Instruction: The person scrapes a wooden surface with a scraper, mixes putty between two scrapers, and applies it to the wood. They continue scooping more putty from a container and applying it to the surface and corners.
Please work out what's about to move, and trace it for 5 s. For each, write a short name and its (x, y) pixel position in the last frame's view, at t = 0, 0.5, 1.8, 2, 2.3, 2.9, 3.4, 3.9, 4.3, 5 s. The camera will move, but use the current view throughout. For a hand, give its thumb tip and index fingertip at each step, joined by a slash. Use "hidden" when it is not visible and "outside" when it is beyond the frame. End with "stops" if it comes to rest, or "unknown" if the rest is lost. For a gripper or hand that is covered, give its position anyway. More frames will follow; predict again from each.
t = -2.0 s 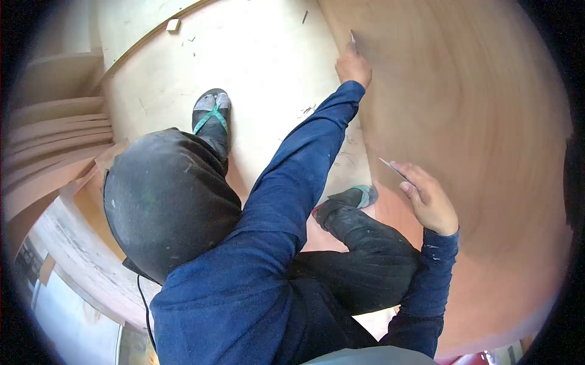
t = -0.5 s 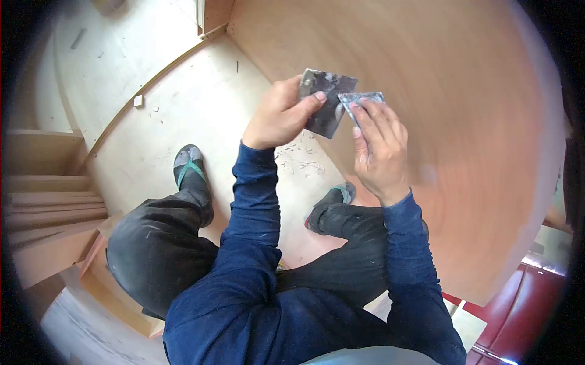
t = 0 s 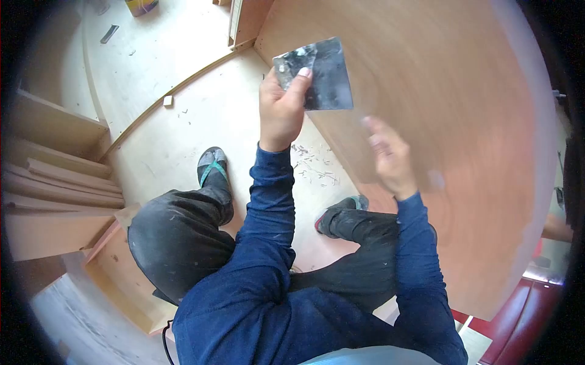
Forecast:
metal putty scraper: (315, 75) (350, 99) (254, 53) (255, 51) (256, 48) (257, 61) (257, 52) (258, 57) (258, 51) (263, 50)
metal putty scraper: (370, 130) (382, 112) (332, 146) (332, 143) (336, 145) (331, 143) (331, 146) (333, 145) stops
left hand: (310, 73)/(313, 65) (348, 96)/(349, 91) (252, 52)/(248, 52) (255, 53)/(249, 51) (260, 48)/(257, 50) (259, 63)/(257, 62) (260, 54)/(256, 58) (260, 57)/(259, 57) (260, 54)/(258, 56) (264, 53)/(261, 48)
right hand: (366, 149)/(361, 135) (388, 123)/(381, 103) (340, 156)/(334, 145) (340, 153)/(334, 142) (343, 154)/(336, 145) (341, 153)/(332, 142) (340, 155)/(333, 145) stops

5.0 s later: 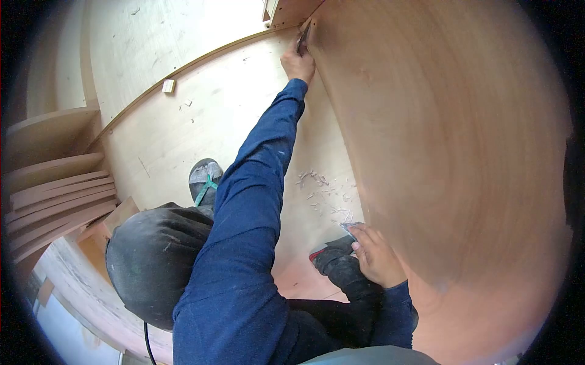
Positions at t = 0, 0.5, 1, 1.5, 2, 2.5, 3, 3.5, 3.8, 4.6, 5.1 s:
metal putty scraper: (303, 38) (315, 32) (294, 40) (300, 33) (304, 34) (319, 73) (395, 211) (415, 364) outside outside outside
metal putty scraper: (353, 231) (352, 233) (347, 233) (354, 233) (359, 233) (345, 244) (423, 283) (426, 356) outside outside outside
left hand: (303, 44)/(301, 34) (314, 42)/(313, 32) (295, 39)/(295, 32) (299, 36)/(300, 28) (305, 43)/(302, 30) (315, 76)/(317, 66) (395, 211)/(401, 187) outside/(430, 361) outside outside outside

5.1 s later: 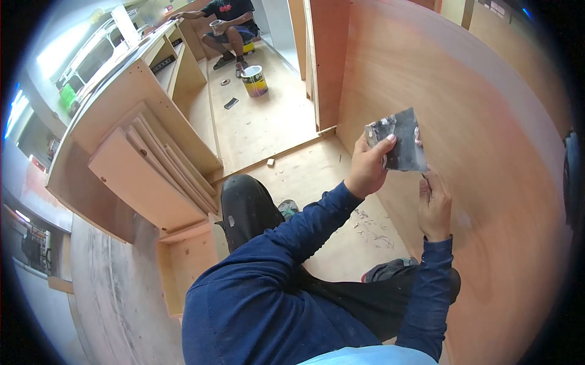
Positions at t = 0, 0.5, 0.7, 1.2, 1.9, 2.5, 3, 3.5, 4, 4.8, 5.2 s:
metal putty scraper: (398, 141) (385, 126) (396, 137) (417, 182) (376, 142) (386, 155) (399, 165) (406, 154) (411, 160) (419, 174) (410, 168)
metal putty scraper: (427, 180) (424, 170) (426, 170) (458, 167) (382, 184) (375, 193) (454, 172) (451, 182) (430, 189) (454, 168) (439, 170)
left hand: (390, 141)/(389, 129) (380, 126)/(376, 115) (394, 139)/(390, 126) (407, 186)/(412, 173) (380, 142)/(394, 151) (381, 152)/(400, 156) (398, 149)/(402, 161) (404, 151)/(404, 146) (413, 162)/(411, 156) (415, 175)/(414, 165) (418, 173)/(415, 163)
right hand: (428, 180)/(427, 168) (414, 188)/(416, 169) (415, 190)/(417, 171) (446, 180)/(450, 161) (377, 212)/(376, 192) (374, 209)/(372, 191) (452, 186)/(454, 165) (471, 176)/(460, 171) (438, 176)/(437, 177) (454, 180)/(462, 180) (440, 179)/(444, 169)

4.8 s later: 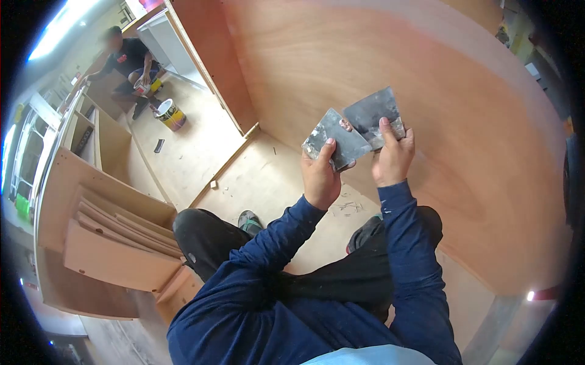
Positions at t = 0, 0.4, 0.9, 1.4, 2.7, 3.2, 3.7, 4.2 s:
metal putty scraper: (336, 141) (321, 141) (299, 123) (312, 125) (270, 112) (318, 118) (356, 118) (456, 157)
metal putty scraper: (375, 117) (356, 127) (362, 139) (346, 147) (407, 93) (369, 159) (425, 178) (466, 247)
left hand: (332, 144)/(328, 134) (331, 141)/(324, 133) (295, 122)/(290, 114) (302, 125)/(306, 123) (231, 117)/(243, 104) (300, 116)/(296, 111) (349, 115)/(348, 107) (447, 144)/(451, 141)
right hand: (380, 128)/(389, 124) (361, 136)/(362, 123) (367, 146)/(365, 135) (352, 148)/(356, 133) (433, 106)/(425, 94) (375, 166)/(370, 153) (428, 186)/(428, 174) (463, 258)/(469, 252)

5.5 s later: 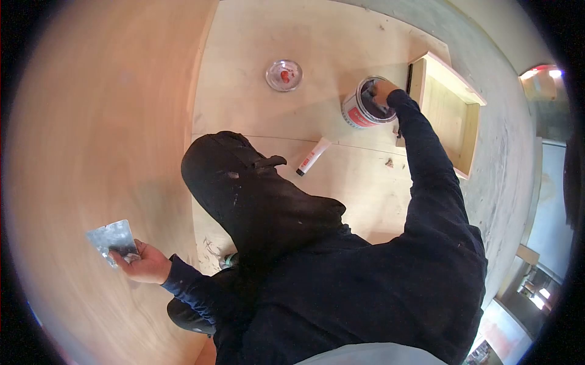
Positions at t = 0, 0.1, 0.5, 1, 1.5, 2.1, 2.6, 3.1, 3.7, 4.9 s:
metal putty scraper: (112, 242) (112, 246) (113, 238) (119, 219) (286, 69) (305, 90) (259, 94) (245, 97) (242, 103) (229, 104)
metal putty scraper: (370, 97) (367, 96) (372, 99) (379, 102) (399, 85) (342, 101) (301, 104) (290, 108) (277, 108) (284, 88)
left hand: (115, 254)/(108, 246) (116, 258)/(108, 249) (114, 245)/(107, 240) (109, 235)/(105, 222) (265, 54)/(274, 49) (281, 87)/(296, 80) (236, 92)/(244, 78) (221, 97)/(228, 85) (221, 102)/(224, 89) (207, 103)/(208, 91)
right hand: (375, 97)/(376, 90) (371, 103)/(371, 97) (369, 99)/(372, 95) (383, 107)/(386, 100) (402, 90)/(403, 84) (338, 101)/(335, 84) (297, 108)/(285, 86) (285, 109)/(277, 87) (282, 124)/(266, 95) (326, 106)/(276, 97)

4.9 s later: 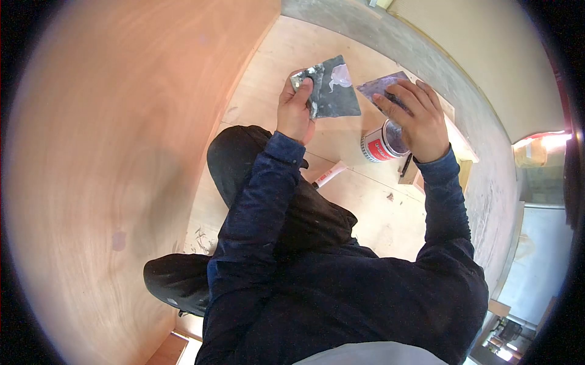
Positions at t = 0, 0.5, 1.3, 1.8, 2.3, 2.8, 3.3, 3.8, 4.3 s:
metal putty scraper: (327, 89) (328, 90) (319, 88) (313, 87) (259, 98) (233, 102) (231, 99) (236, 96) (130, 190)
metal putty scraper: (386, 92) (383, 105) (398, 163) (373, 187) (350, 135) (327, 109) (323, 105) (316, 96) (209, 57)
right hand: (406, 114)/(382, 95) (407, 124)/(381, 109) (397, 176)/(395, 159) (379, 186)/(375, 176) (356, 131)/(350, 128) (328, 113)/(325, 107) (325, 111)/(321, 104) (323, 92)/(318, 87) (223, 58)/(196, 39)

